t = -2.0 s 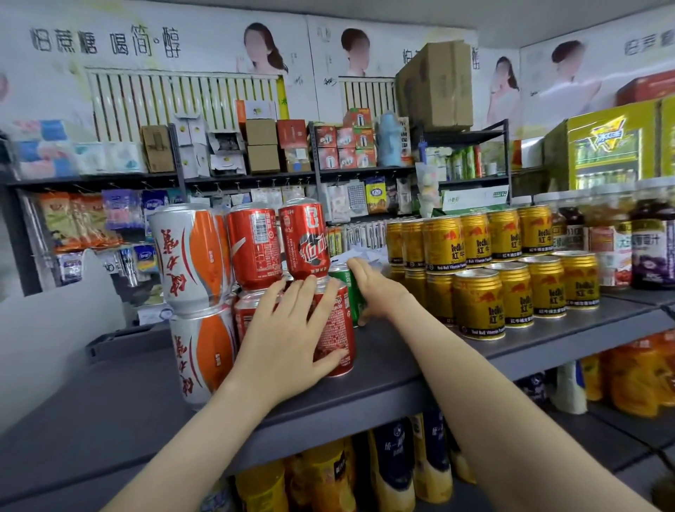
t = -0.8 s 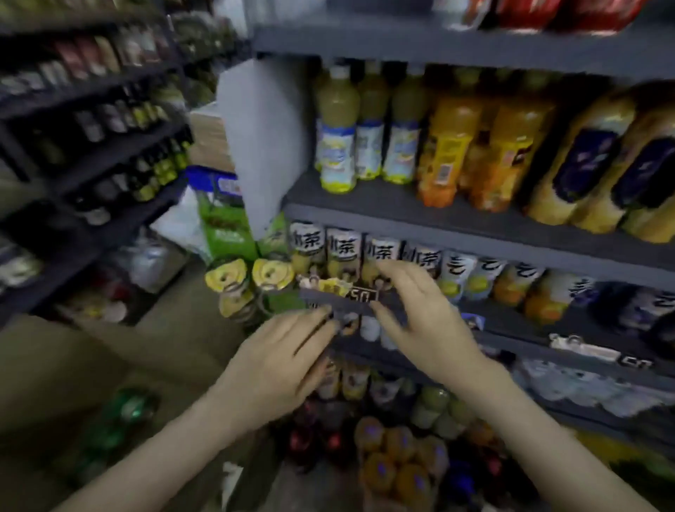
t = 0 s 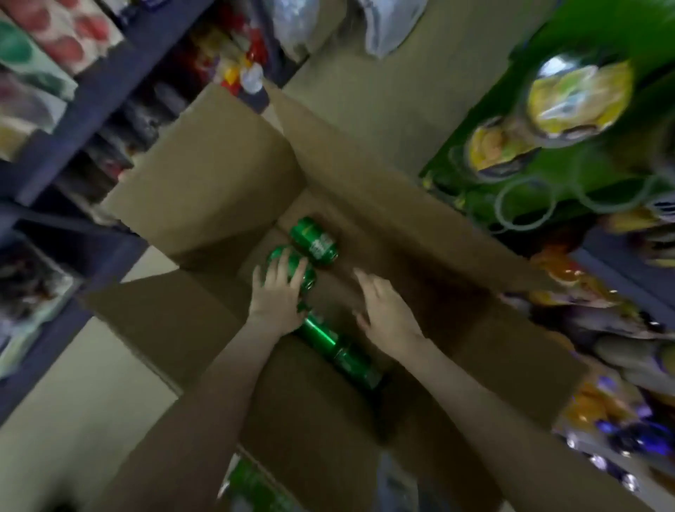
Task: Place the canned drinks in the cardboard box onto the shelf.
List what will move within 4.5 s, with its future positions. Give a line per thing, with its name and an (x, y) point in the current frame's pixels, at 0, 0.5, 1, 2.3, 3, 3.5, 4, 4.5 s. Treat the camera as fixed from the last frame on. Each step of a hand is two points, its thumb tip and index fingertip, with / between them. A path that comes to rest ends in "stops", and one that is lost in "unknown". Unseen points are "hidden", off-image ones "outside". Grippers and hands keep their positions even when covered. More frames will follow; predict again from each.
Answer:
green Sprite can: (359, 368) (347, 361) (380, 304) hidden hidden hidden hidden hidden
green Sprite can: (319, 334) (326, 336) (343, 321) hidden hidden hidden hidden hidden
left hand: (310, 307)/(302, 252) (317, 345)/(336, 301) (327, 335)/(330, 311) unknown
right hand: (354, 309)/(357, 263) (352, 380)/(351, 326) (381, 327)/(391, 293) unknown

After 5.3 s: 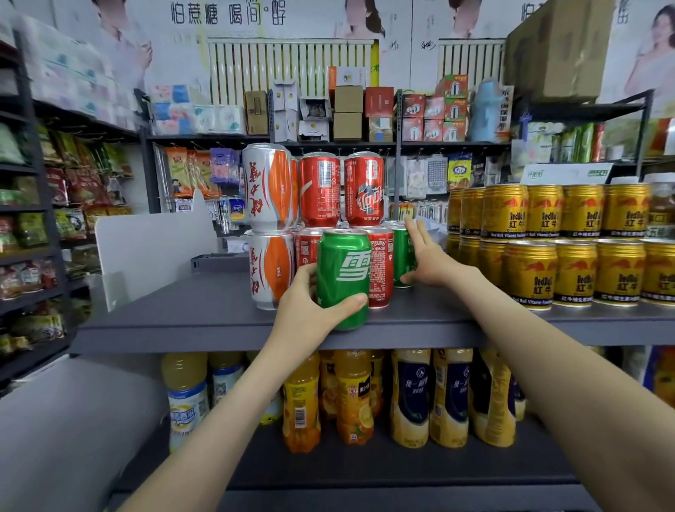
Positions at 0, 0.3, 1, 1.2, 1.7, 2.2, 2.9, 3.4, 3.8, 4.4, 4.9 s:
green Sprite can: (344, 279) (356, 278) (426, 263) (437, 271) (413, 263) stops
left hand: (369, 296)/(334, 262) (377, 297)/(347, 261) (402, 263)/(378, 216) (390, 277)/(391, 217) (387, 300)/(382, 221) (382, 304)/(377, 229) (369, 300)/(365, 252) outside unknown
right hand: (401, 281)/(407, 215) (404, 258)/(417, 197) (415, 294)/(433, 251) (416, 274)/(438, 255) (411, 290)/(421, 222) (409, 284)/(418, 219) (413, 293)/(427, 241) outside/(254, 500) outside outside outside

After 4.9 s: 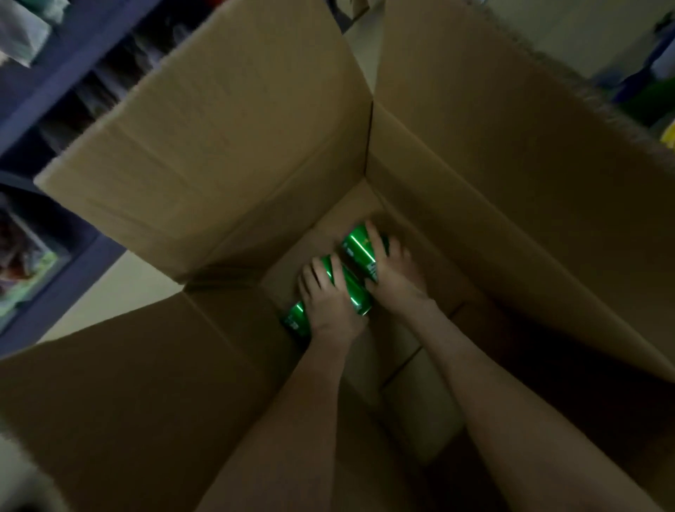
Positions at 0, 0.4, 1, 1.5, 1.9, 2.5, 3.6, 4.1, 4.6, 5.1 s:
green Sprite can: (363, 251) (428, 296) hidden hidden hidden hidden hidden hidden hidden hidden
green Sprite can: (346, 286) (371, 306) outside hidden hidden hidden hidden hidden hidden hidden
left hand: (366, 312)/(331, 255) (390, 337)/(358, 263) unknown
right hand: (366, 277)/(370, 221) (422, 333)/(453, 277) unknown

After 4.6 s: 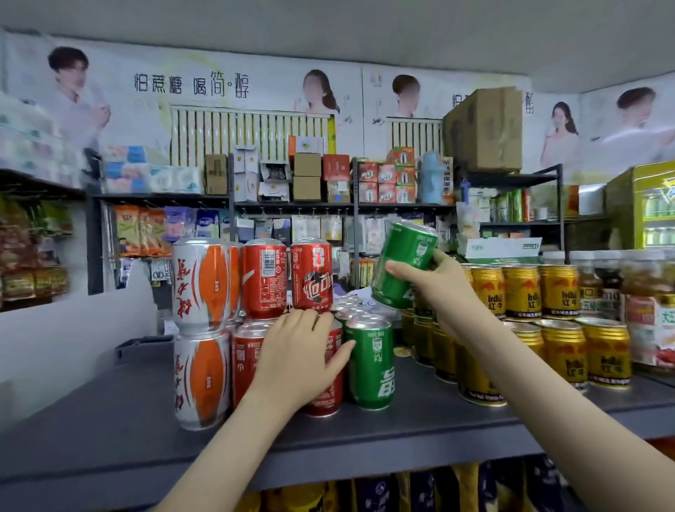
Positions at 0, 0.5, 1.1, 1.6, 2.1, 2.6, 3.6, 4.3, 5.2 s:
green Sprite can: (404, 263) (362, 274) (354, 276) stops
left hand: (349, 337)/(329, 325) (347, 348)/(329, 333) (346, 349)/(325, 333) (341, 368)/(323, 322) (356, 401)/(337, 345) outside unknown
right hand: (385, 266)/(400, 251) (344, 277)/(357, 265) (337, 286)/(349, 268) (343, 297)/(373, 264) (383, 342)/(395, 309) outside unknown

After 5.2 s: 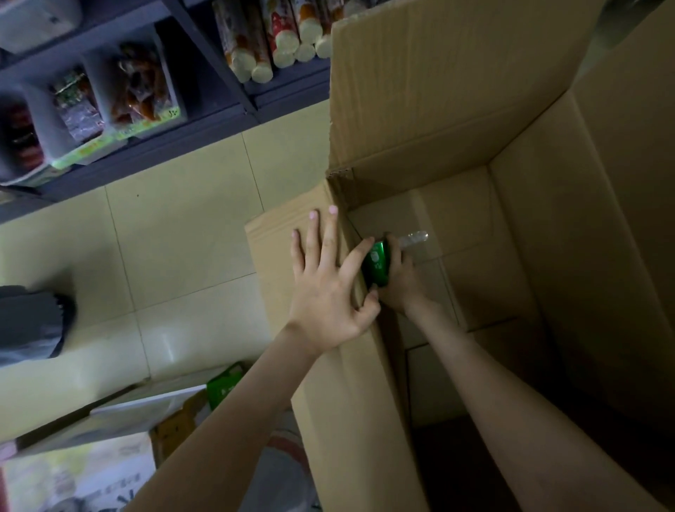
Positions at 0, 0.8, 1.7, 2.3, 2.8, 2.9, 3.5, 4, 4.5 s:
green Sprite can: (377, 263) outside hidden hidden hidden hidden hidden hidden hidden
left hand: (374, 288)/(366, 240) outside unknown
right hand: (370, 287)/(383, 234) outside unknown

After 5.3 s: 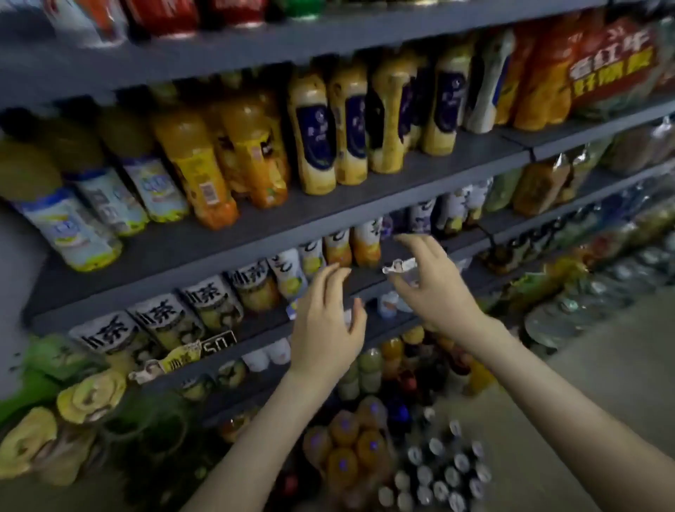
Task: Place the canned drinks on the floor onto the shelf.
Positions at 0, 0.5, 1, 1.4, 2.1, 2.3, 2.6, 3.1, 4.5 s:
slim blue drink can: hidden (405, 502) (405, 502) (405, 502) (403, 504) (406, 511) outside outside (381, 421)
slim blue drink can: hidden (428, 498) (428, 498) (428, 498) (428, 498) (428, 498) (428, 498) (423, 497) (476, 395)
left hand: (359, 292)/(347, 267) (417, 497)/(415, 474) outside/(382, 508) outside outside/(361, 509) outside outside/(406, 506) outside (393, 411)/(380, 401)
right hand: (387, 268)/(391, 232) (485, 496)/(486, 472) outside outside outside/(407, 492) outside/(410, 500) outside/(414, 505) (422, 510)/(431, 482) (511, 359)/(452, 345)

